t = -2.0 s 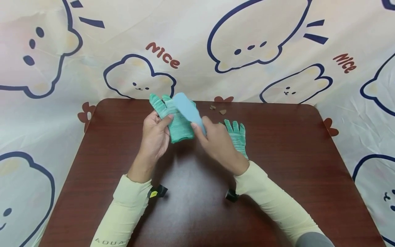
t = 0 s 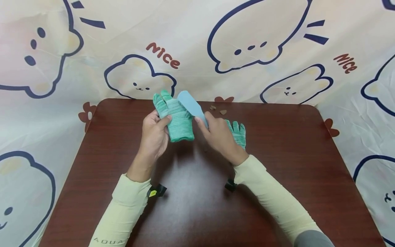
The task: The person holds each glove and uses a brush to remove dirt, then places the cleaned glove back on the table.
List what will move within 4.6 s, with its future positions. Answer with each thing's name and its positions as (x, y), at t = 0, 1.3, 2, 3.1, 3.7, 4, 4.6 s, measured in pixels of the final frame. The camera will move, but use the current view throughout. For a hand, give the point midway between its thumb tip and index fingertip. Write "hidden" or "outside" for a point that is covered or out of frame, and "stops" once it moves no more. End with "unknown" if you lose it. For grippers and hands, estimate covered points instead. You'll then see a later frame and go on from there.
green knit glove: (178, 119) (181, 118) (183, 118) (201, 124) (194, 126) (193, 123) (188, 121)
light blue brush: (194, 108) (216, 100) (217, 102) (222, 106) (210, 102) (225, 97) (194, 114)
flat brown dirt clump: hidden hidden hidden (199, 117) (195, 120) (191, 116) (184, 114)
left hand: (167, 108) (171, 109) (174, 110) (181, 115) (185, 115) (179, 111) (175, 107)
right hand: (198, 123) (213, 116) (215, 117) (208, 117) (204, 123) (214, 118) (197, 127)

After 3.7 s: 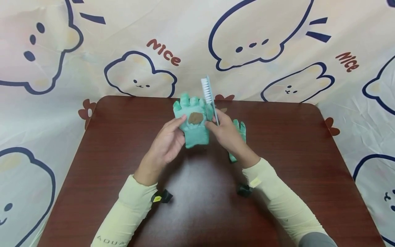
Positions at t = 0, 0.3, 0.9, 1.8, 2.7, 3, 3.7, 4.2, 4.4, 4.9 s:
green knit glove: (195, 123) (194, 121) (189, 119) (182, 118) (185, 118) (182, 118) (180, 118) (182, 118) (180, 118) (179, 117)
light blue brush: (210, 100) (226, 95) (195, 111) (193, 107) (187, 110) (190, 109) (184, 111) (183, 111) (185, 109) (180, 111)
flat brown dirt clump: (196, 118) (191, 114) (184, 112) (178, 107) (190, 103) (189, 102) (185, 101) (188, 104) (186, 103) (183, 101)
left hand: (185, 113) (180, 109) (176, 105) (164, 101) (167, 101) (162, 101) (159, 101) (163, 101) (160, 100) (159, 100)
right hand: (205, 121) (215, 116) (198, 125) (195, 121) (194, 124) (195, 123) (191, 126) (189, 125) (190, 124) (187, 125)

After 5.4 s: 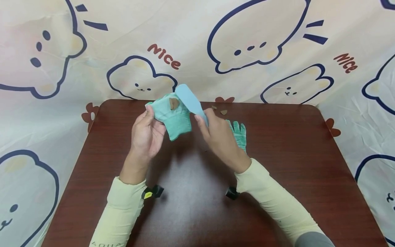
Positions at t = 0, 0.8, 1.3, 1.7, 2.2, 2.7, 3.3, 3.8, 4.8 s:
light blue brush: (193, 103) (187, 103) (186, 105) (173, 113) (178, 112) (180, 110) (172, 115) (185, 106) (180, 111)
flat brown dirt clump: (174, 104) (175, 105) (176, 104) (177, 104) (179, 101) (188, 108) (199, 116) (217, 114) (217, 114)
right hand: (194, 119) (190, 121) (191, 121) (180, 128) (183, 127) (185, 125) (179, 129) (188, 121) (186, 125)

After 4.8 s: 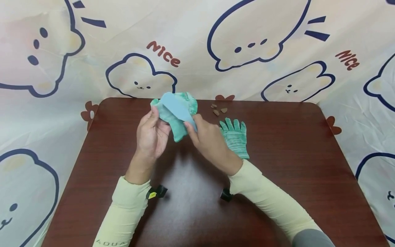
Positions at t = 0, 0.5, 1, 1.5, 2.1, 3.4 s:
green knit glove: (177, 117) (176, 116) (179, 115) (182, 118) (172, 123) (192, 142)
light blue brush: (180, 110) (193, 104) (191, 106) (183, 113) (243, 107) (264, 139)
left hand: (156, 101) (157, 102) (160, 102) (163, 102) (159, 111) (178, 131)
right hand: (185, 124) (197, 119) (199, 120) (190, 127) (242, 119) (263, 149)

